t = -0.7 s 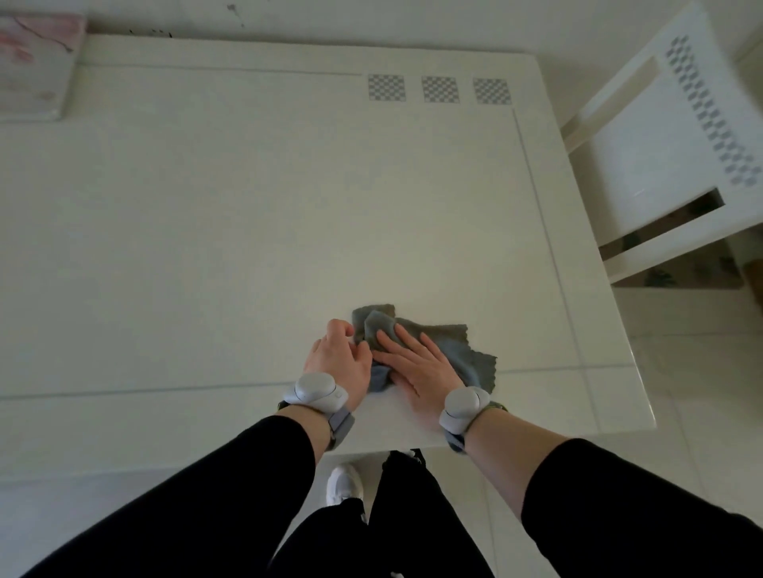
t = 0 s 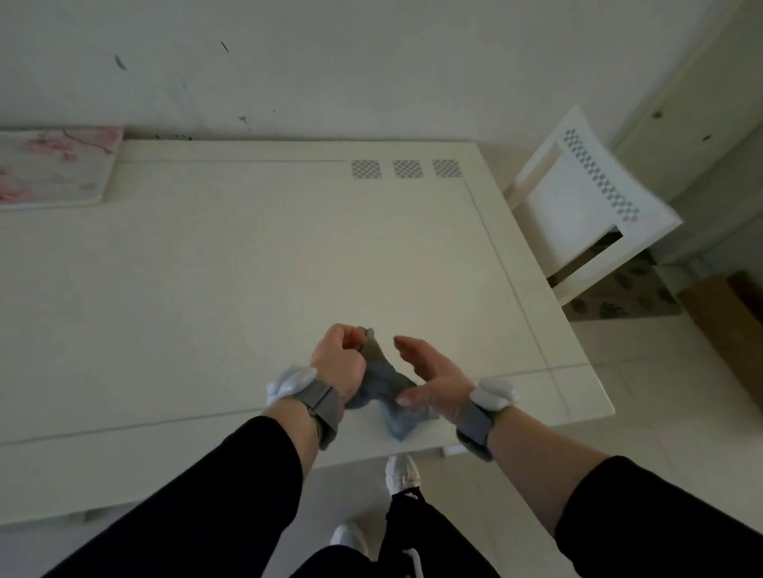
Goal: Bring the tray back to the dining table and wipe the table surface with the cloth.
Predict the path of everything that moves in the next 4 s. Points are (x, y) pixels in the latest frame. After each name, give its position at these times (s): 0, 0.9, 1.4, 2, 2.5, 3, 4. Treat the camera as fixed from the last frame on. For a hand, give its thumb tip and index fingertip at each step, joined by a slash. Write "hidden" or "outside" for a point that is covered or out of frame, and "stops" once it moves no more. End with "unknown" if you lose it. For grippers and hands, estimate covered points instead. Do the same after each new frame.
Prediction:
gray cleaning cloth: (389, 387) (407, 307) (404, 373) (402, 363) (405, 342) (430, 229) (412, 157)
left hand: (349, 361)/(365, 336) (365, 295)/(371, 288) (379, 404)/(381, 396) (368, 354)/(357, 348) (389, 335)/(380, 338) (413, 218)/(407, 223) (398, 160)/(393, 159)
right hand: (399, 408)/(392, 344) (440, 289)/(433, 272) (452, 400)/(434, 379) (429, 340)/(437, 331) (421, 337)/(431, 344) (443, 227)/(450, 218) (430, 147)/(432, 148)

